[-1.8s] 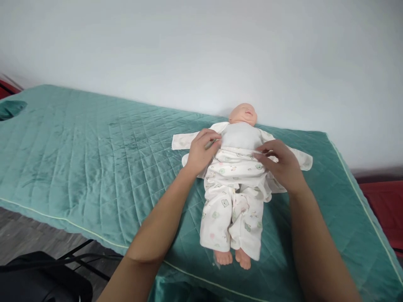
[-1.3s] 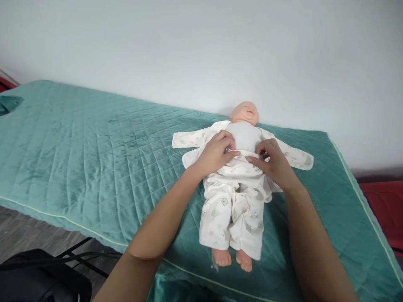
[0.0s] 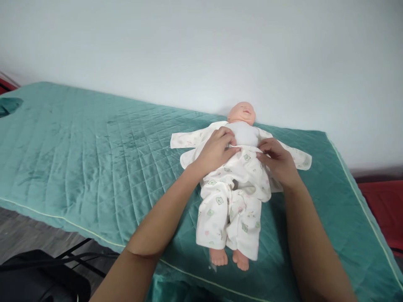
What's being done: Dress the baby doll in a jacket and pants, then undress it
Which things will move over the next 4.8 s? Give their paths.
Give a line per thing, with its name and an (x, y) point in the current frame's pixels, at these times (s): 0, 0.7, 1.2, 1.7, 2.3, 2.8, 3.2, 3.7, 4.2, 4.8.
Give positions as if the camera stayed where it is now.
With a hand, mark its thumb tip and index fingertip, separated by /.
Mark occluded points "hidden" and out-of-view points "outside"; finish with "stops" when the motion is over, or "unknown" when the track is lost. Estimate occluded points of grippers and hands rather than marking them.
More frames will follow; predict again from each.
left hand: (238, 149)/(235, 148) (224, 136)/(224, 137) (217, 140)/(220, 142) (216, 140)/(218, 142) (216, 140)/(218, 142) (212, 138)/(214, 141) (211, 142)/(214, 144) (213, 152)/(219, 147) (212, 142)/(216, 143) (212, 147)/(221, 146)
right hand: (256, 154)/(259, 156) (257, 149)/(261, 153) (257, 159)/(259, 157) (256, 159)/(259, 160) (257, 159)/(261, 164) (267, 145)/(270, 150) (262, 148)/(262, 147) (257, 154)/(260, 150) (260, 150)/(257, 151) (259, 151)/(257, 152)

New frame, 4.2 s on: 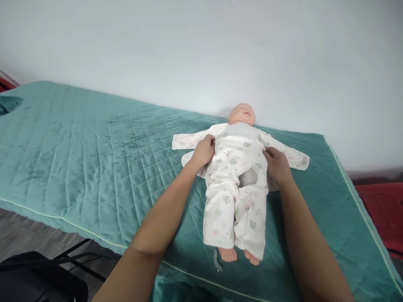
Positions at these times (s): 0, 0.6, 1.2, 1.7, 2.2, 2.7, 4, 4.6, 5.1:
left hand: (214, 143)/(217, 144) (214, 148)/(222, 147) (216, 150)/(222, 147) (219, 152)/(227, 144) (220, 154)/(226, 145) (225, 157)/(228, 151) (228, 157)/(231, 150) (230, 147)/(231, 144) (224, 145)/(227, 143)
right hand: (261, 151)/(258, 152) (259, 153)/(257, 153) (257, 154)/(253, 154) (259, 153)/(253, 152) (254, 160)/(253, 153) (251, 158)/(248, 150) (251, 158)/(250, 150) (258, 153)/(256, 156) (261, 152)/(256, 154)

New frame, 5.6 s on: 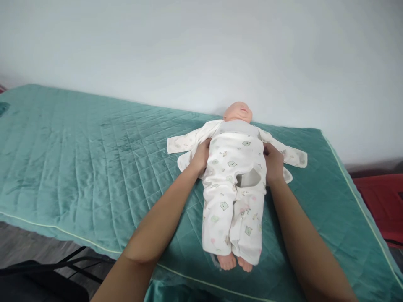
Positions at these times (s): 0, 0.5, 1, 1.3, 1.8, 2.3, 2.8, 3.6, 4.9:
left hand: (222, 145)/(223, 143) (211, 141)/(213, 138) (229, 128)/(230, 130) (238, 143)/(233, 138) (237, 139)/(229, 141) (227, 125)/(218, 127) (218, 131)/(225, 131) (207, 251)/(219, 244) (223, 278)/(222, 268)
right hand: (258, 149)/(255, 148) (258, 149)/(259, 145) (253, 135)/(253, 134) (246, 142)/(250, 142) (249, 145)/(251, 148) (241, 128)/(242, 131) (253, 132)/(251, 132) (235, 248)/(231, 250) (251, 272)/(253, 263)

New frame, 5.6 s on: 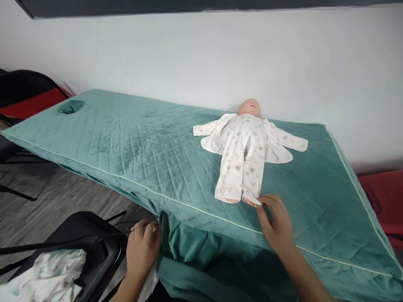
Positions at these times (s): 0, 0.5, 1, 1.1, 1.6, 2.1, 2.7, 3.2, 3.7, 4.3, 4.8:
white printed baby jacket: (216, 134) (216, 134) (216, 134) (216, 134) (218, 132) (218, 133) (218, 135) (218, 134) (235, 136) (247, 140) (246, 145)
left hand: (159, 225)/(159, 222) (249, 211)/(251, 202) (218, 160)/(223, 155) (220, 155)/(225, 152) (235, 158)/(238, 151) (224, 159)/(224, 162) (209, 147)/(207, 143) (207, 148)/(204, 143) (233, 141)/(232, 141) (252, 118)/(256, 118) (245, 116)/(247, 118)
right hand: (260, 206)/(257, 201) (260, 217)/(256, 210) (264, 167)/(259, 160) (260, 164)/(255, 159) (259, 169)/(256, 168) (263, 168)/(260, 170) (269, 143)/(271, 141) (283, 142)/(286, 142) (282, 140)/(276, 143) (266, 109)/(265, 109) (248, 119)/(252, 121)

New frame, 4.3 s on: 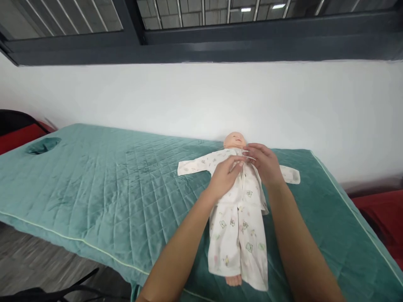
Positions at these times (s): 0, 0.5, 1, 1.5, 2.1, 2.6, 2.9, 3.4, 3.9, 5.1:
left hand: (238, 161)/(243, 159) (232, 152)/(235, 154) (230, 150)/(231, 149) (232, 149)/(234, 150) (233, 153)/(233, 147) (232, 154)/(231, 149) (232, 154)/(232, 150) (231, 151)/(231, 150) (233, 162)/(235, 162) (236, 163)/(238, 163)
right hand: (252, 149)/(251, 147) (235, 155)/(240, 156) (238, 149)/(235, 151) (235, 152)/(234, 151) (233, 157)/(231, 151) (233, 157)/(232, 151) (233, 157)/(232, 151) (236, 156)/(234, 152) (238, 168)/(240, 166) (241, 165)/(240, 163)

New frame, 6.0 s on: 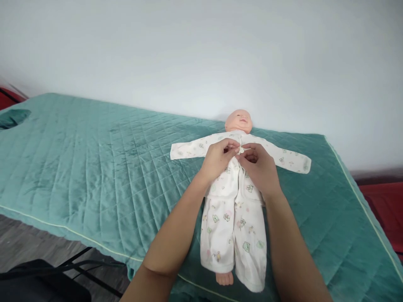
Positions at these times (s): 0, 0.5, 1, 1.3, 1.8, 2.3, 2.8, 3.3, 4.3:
left hand: (238, 149)/(240, 148) (237, 150)/(240, 144) (237, 150)/(239, 145) (237, 150)/(239, 146) (237, 168)/(240, 171) (246, 169)/(242, 171) (245, 167)/(240, 168) (241, 172)/(241, 171) (234, 176)/(243, 170)
right hand: (238, 157)/(242, 148) (240, 157)/(240, 149) (245, 152)/(246, 149) (244, 151)/(245, 149) (242, 170)/(254, 176) (248, 164)/(252, 174) (248, 158)/(245, 169) (248, 156)/(246, 168) (240, 165)/(239, 160)

